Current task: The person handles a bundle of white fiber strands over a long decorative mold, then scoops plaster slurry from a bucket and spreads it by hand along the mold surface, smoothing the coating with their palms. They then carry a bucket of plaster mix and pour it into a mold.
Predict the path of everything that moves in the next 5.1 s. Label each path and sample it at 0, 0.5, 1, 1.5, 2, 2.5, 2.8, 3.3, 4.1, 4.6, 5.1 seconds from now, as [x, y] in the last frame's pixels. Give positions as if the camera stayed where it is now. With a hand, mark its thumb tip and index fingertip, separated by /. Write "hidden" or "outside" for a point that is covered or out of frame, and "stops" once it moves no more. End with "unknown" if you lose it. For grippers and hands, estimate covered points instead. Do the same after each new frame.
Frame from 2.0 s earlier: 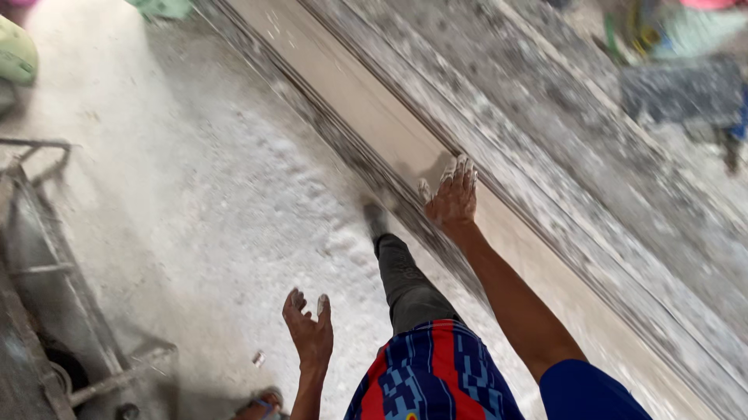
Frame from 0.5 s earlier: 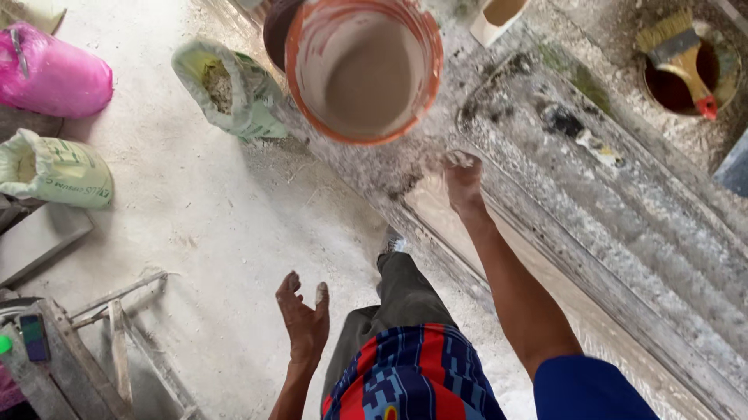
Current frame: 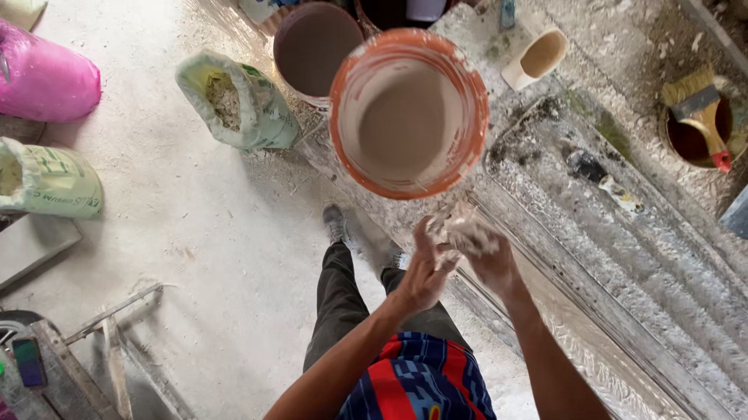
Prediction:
orange plaster bucket: [408, 113] [411, 109] [414, 99] [405, 102] [406, 102] [413, 97] [414, 91] [417, 93] [429, 142] [434, 148] [439, 152]
left hand: [454, 252]/[432, 209] [377, 117]/[342, 78] [376, 84]/[367, 70] [380, 94]/[364, 67] [378, 85]/[366, 69] [383, 91]/[377, 79] [385, 90]/[381, 81] [392, 97]/[385, 84] [383, 110]/[373, 80] [385, 107]/[376, 82] [400, 104]/[399, 87]
right hand: [464, 234]/[462, 231] [453, 109]/[452, 114] [421, 87]/[421, 93] [432, 72]/[433, 77] [429, 90]/[430, 95] [408, 114]/[410, 119] [399, 119]/[401, 124] [403, 120]/[405, 125] [389, 140]/[392, 144] [384, 138]/[387, 143] [433, 125]/[437, 130]

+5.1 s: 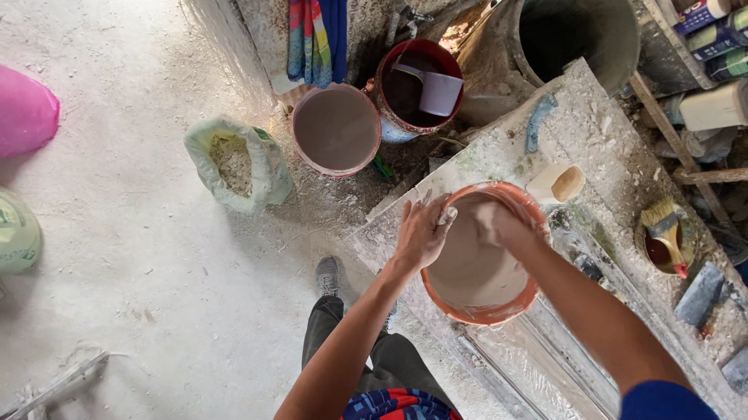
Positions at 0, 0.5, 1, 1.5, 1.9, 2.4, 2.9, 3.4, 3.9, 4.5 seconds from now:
orange plaster bucket: [484, 253] [486, 246] [495, 256] [491, 262] [491, 262] [497, 262] [490, 257] [484, 269] [474, 269] [478, 279]
left hand: [456, 210]/[450, 191] [460, 208]/[456, 193] [452, 194]/[475, 188] [462, 200]/[466, 192] [468, 214]/[472, 197] [462, 220]/[457, 205] [471, 215]/[445, 217] [454, 266]/[450, 262] [458, 284]/[455, 288] [456, 305]/[456, 308]
right hand: [463, 218]/[464, 221] [493, 221]/[493, 223] [474, 212]/[472, 214] [475, 219]/[474, 222] [454, 243]/[455, 245] [460, 244]/[452, 245] [532, 275]/[546, 285] [505, 278]/[509, 284] [494, 271]/[495, 277] [500, 281]/[499, 285]

